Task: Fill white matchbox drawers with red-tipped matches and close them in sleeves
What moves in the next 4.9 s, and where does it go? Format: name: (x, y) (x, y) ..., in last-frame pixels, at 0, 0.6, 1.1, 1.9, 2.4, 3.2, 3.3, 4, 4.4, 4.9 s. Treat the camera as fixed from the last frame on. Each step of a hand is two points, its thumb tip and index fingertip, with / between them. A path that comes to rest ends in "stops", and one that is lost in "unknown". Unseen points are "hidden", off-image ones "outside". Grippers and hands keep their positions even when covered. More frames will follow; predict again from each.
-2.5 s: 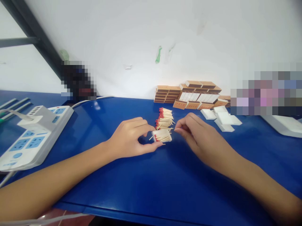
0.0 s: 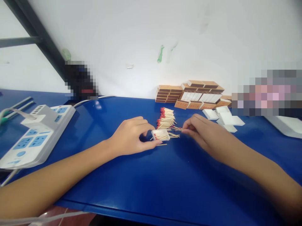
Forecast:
white matchbox drawer: (161, 135) (167, 143) (167, 141) (167, 146) (164, 132) (165, 136) (165, 135) (166, 137) (166, 137) (168, 138)
small bunch of red-tipped matches: (176, 129) (168, 142) (167, 142) (166, 146) hidden hidden hidden hidden hidden hidden
left hand: (161, 142)/(156, 133) (166, 152)/(163, 139) (166, 151)/(163, 137) (168, 158)/(163, 142) (163, 142)/(160, 129) (165, 146)/(161, 132) (164, 145)/(160, 131) (165, 146)/(161, 133) (165, 147)/(162, 133) (166, 147)/(164, 132)
right hand: (184, 130)/(185, 133) (172, 141)/(172, 143) (174, 139)/(176, 143) (169, 145)/(170, 149) (182, 136)/(180, 137) (180, 135)/(174, 133) (181, 135)/(173, 134) (183, 133)/(178, 139) (182, 130)/(182, 135) (178, 131)/(179, 132)

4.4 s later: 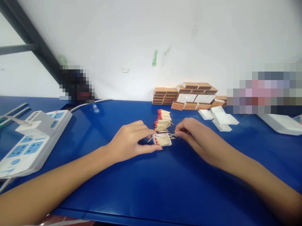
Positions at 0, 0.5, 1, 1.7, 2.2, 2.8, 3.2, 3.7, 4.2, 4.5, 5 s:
white matchbox drawer: (162, 139) (165, 140) (165, 136) (156, 125) (158, 128) (158, 129) (158, 129) (158, 130) (158, 131) (158, 132) (165, 146)
small bunch of red-tipped matches: hidden hidden hidden (169, 136) (168, 139) (169, 142) (169, 142) (169, 141) (171, 143) (172, 142) (167, 144)
left hand: (161, 149)/(158, 135) (162, 149)/(160, 134) (161, 145)/(159, 131) (155, 131)/(152, 123) (156, 135)/(153, 126) (156, 135)/(153, 127) (157, 136)/(154, 127) (157, 136)/(154, 127) (157, 137)/(155, 128) (157, 138)/(154, 129) (162, 154)/(161, 139)
right hand: (178, 131)/(179, 136) (173, 133)/(174, 134) (169, 136)/(168, 137) (172, 138)/(170, 135) (172, 137)/(176, 142) (173, 139)/(176, 145) (173, 141)/(178, 147) (174, 141)/(178, 146) (176, 143)/(179, 148) (178, 143)/(182, 146) (177, 142)/(177, 145)

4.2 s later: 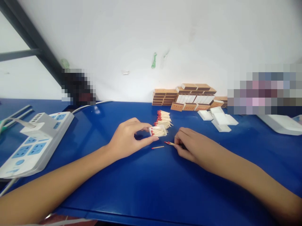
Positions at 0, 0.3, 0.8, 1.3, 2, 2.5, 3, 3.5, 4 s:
white matchbox drawer: (158, 132) (158, 133) (164, 147) (164, 144) (165, 143) (165, 146) (165, 147) (158, 129) (157, 127)
left hand: (157, 138)/(154, 128) (157, 139)/(154, 129) (162, 154)/(160, 140) (162, 151)/(161, 139) (164, 152)/(161, 140) (165, 156)/(161, 142) (165, 157)/(162, 141) (157, 137)/(154, 127) (155, 134)/(152, 125)
right hand: (175, 144)/(179, 149) (177, 143)/(182, 147) (176, 143)/(177, 146) (172, 143)/(169, 142) (169, 147)/(165, 148) (169, 152)/(172, 158) (170, 146)/(170, 149) (172, 142)/(172, 145) (167, 149)/(167, 150)

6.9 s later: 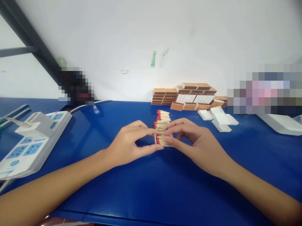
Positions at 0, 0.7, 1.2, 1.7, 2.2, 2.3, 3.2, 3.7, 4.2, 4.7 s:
white matchbox drawer: (163, 139) (162, 152) (162, 152) (160, 147) (159, 146) (160, 146) (160, 146) (160, 145) (159, 145) (159, 136)
brown matchbox sleeve: (217, 104) (217, 104) (217, 104) (217, 104) (217, 104) (217, 104) (217, 104) (217, 104) (220, 101) (218, 94)
red-tipped match: hidden hidden (164, 136) (172, 130) (166, 134) (162, 141) (176, 142) stops
red-tipped match: hidden hidden (161, 135) (167, 132) (169, 131) stops
left hand: (161, 148)/(161, 134) (160, 160)/(156, 149) (159, 160)/(156, 149) (158, 155)/(153, 145) (158, 153)/(153, 144) (158, 153)/(153, 144) (158, 153)/(153, 144) (159, 153)/(155, 142) (158, 153)/(154, 142) (157, 144)/(153, 133)
right hand: (166, 138)/(164, 136) (168, 135)/(165, 132) (167, 135)/(170, 138) (176, 131)/(178, 134) (174, 133)/(175, 134) (170, 139)/(171, 141) (169, 141)/(171, 143) (184, 125)/(185, 128) (213, 98)/(222, 105) (222, 94)/(225, 98)

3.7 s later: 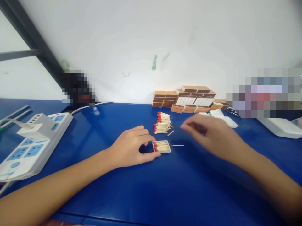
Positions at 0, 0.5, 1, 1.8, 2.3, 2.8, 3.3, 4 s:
white matchbox drawer: (161, 147) (160, 147) (160, 138) (159, 133) hidden hidden hidden hidden
brown matchbox sleeve: (217, 106) (220, 104) (218, 97) (175, 131) (160, 141) (164, 123) (164, 89) (168, 90)
left hand: (160, 154)/(157, 144) (159, 154)/(156, 144) (159, 146)/(155, 135) (157, 141)/(154, 129) (162, 158)/(157, 130) (162, 133)/(158, 114) (169, 89)/(167, 85) (175, 90)/(172, 88)
right hand: (185, 127)/(186, 130) (214, 100)/(222, 108) (223, 96)/(226, 101) (179, 129)/(186, 139) (172, 148)/(165, 126) (185, 132)/(174, 121) (191, 122)/(187, 126) (194, 121)/(191, 126)

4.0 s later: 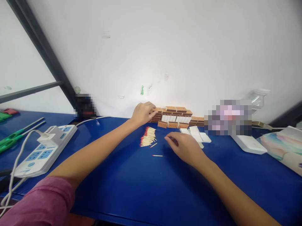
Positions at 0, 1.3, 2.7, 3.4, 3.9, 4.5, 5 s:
white matchbox drawer: (185, 131) (147, 157) (150, 160) stops
red-tipped match: (157, 156) hidden (148, 161) hidden hidden hidden hidden
red-tipped match: (153, 145) (153, 145) (153, 145) (148, 155) hidden hidden hidden
small bunch of red-tipped matches: hidden hidden hidden hidden (146, 145) (150, 149) (146, 158)
left hand: (156, 111)/(155, 110) (146, 163)/(146, 146) (146, 166)/(144, 156) (145, 165)/(141, 156) (141, 166)/(138, 158) (141, 163)/(137, 156) (142, 164)/(138, 156)
right hand: (167, 137)/(167, 140) (151, 158)/(151, 163) (151, 155)/(152, 159) (150, 151)/(152, 155) (145, 146)/(147, 148) (150, 149)/(153, 151) (150, 148)/(151, 151)

